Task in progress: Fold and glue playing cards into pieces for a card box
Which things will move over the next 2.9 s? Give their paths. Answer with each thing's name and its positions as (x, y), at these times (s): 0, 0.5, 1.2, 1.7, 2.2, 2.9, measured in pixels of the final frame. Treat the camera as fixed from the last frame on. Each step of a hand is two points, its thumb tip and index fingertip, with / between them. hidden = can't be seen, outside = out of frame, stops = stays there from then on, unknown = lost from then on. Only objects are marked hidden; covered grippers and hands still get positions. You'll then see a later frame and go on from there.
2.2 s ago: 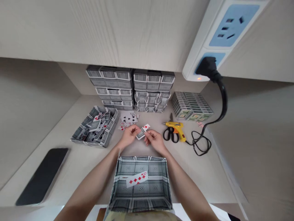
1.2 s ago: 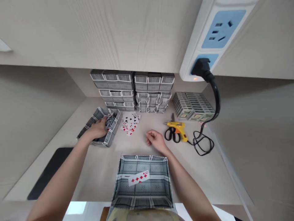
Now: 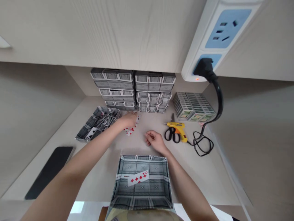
bunch of red-suited card scraps: (130, 130) (130, 130) (134, 127) (135, 125) (138, 127) (137, 129)
left hand: (133, 126)/(137, 117) (130, 119)/(131, 117) (133, 129)/(136, 124) (136, 131)/(135, 121) (139, 135)/(140, 125) (127, 153)/(136, 146)

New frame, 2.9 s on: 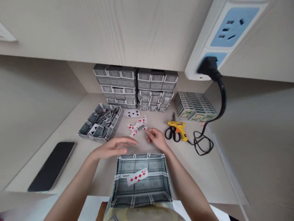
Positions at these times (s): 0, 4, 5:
bunch of red-suited card scraps: (138, 126) (138, 126) (145, 123)
yellow hot glue gun: (179, 128) (191, 130) (191, 130)
left hand: (128, 150)/(137, 143) (130, 135)/(130, 132) (147, 128)/(149, 122)
right hand: (147, 132)/(147, 134) (189, 136)/(195, 135) (166, 135)/(164, 133)

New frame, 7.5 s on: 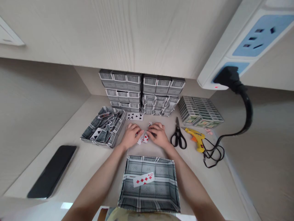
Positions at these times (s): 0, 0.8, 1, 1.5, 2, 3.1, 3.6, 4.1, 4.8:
left hand: (143, 132)/(142, 134) (142, 131)/(142, 131) (141, 130)/(140, 132) (139, 130)/(139, 128) (139, 127)/(137, 129) (139, 124)/(141, 127) (134, 122)/(140, 127) (139, 134)/(131, 127) (139, 129)/(139, 132)
right hand: (148, 133)/(147, 133) (144, 143)/(144, 131) (143, 142)/(146, 136) (145, 137)/(149, 138) (148, 133)/(148, 132) (153, 119)/(153, 122) (162, 71)/(161, 69) (152, 126)/(155, 122) (150, 153)/(144, 131)

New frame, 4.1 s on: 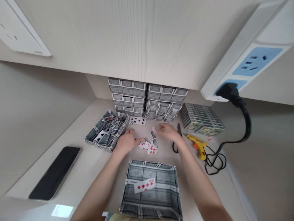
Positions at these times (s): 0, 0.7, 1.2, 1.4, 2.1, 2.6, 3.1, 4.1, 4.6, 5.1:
bunch of red-suited card scraps: (149, 144) (149, 146) (146, 148) (146, 148) (158, 145) (150, 189) stops
left hand: (142, 138)/(134, 131) (142, 134)/(142, 137) (142, 134)/(142, 137) (142, 134)/(141, 139) (142, 136)/(142, 138) (145, 142)/(148, 141) (146, 138)/(146, 138) (144, 136)/(143, 137) (146, 139)/(143, 141) (144, 135)/(145, 136)
right hand: (155, 131)/(157, 127) (152, 158)/(146, 136) (150, 154)/(147, 143) (149, 153)/(146, 142) (157, 148)/(158, 148) (155, 163)/(156, 161) (155, 168)/(154, 163) (157, 165)/(152, 164) (156, 163)/(152, 162) (155, 144)/(153, 144)

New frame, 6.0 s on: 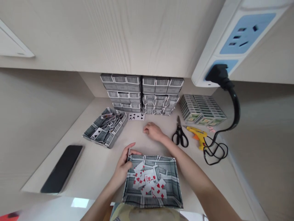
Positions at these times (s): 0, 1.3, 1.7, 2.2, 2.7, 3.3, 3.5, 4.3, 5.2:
open box made of playing cards: (153, 180) (150, 175) (150, 175) (150, 175) (152, 147) (153, 143) (153, 144) (152, 146) (152, 152)
folded playing card: hidden hidden hidden hidden hidden hidden hidden (118, 117) (145, 128)
bunch of red-suited card scraps: (150, 182) (150, 182) (150, 182) (150, 182) (149, 152) (149, 148) (150, 150) (148, 156) (148, 156)
left hand: (132, 165)/(135, 145) (133, 158)/(134, 140) (134, 157)/(134, 140) (134, 157)/(135, 140) (134, 138)/(134, 126) (137, 130)/(141, 128) (136, 131)/(141, 131) (121, 117)/(121, 117) (144, 120)/(145, 114)
right hand: (145, 131)/(145, 133) (147, 134)/(147, 136) (146, 133)/(145, 133) (145, 132)/(145, 133) (166, 127)/(167, 129) (168, 133)/(166, 128) (176, 129)/(170, 127) (168, 134)/(167, 130) (145, 130)/(147, 127)

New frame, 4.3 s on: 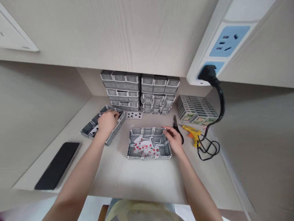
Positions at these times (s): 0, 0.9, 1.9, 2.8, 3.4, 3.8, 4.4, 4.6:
open box made of playing cards: (149, 143) (149, 146) (151, 146) (151, 146) (152, 147) stops
folded playing card: (117, 115) (143, 124) (137, 126) (138, 129) (136, 131) stops
left hand: (119, 115)/(119, 115) (143, 115)/(144, 110) (134, 134)/(134, 129) (132, 131)/(135, 131) (130, 130)/(135, 136) (136, 138)/(138, 134) (136, 138)/(139, 129) (136, 139)/(139, 131)
right hand: (165, 131)/(163, 128) (143, 125)/(145, 123) (140, 124)/(139, 124) (140, 128)/(139, 126) (137, 129)/(135, 129) (137, 131)/(135, 132) (137, 132)/(137, 134) (137, 131)/(137, 133)

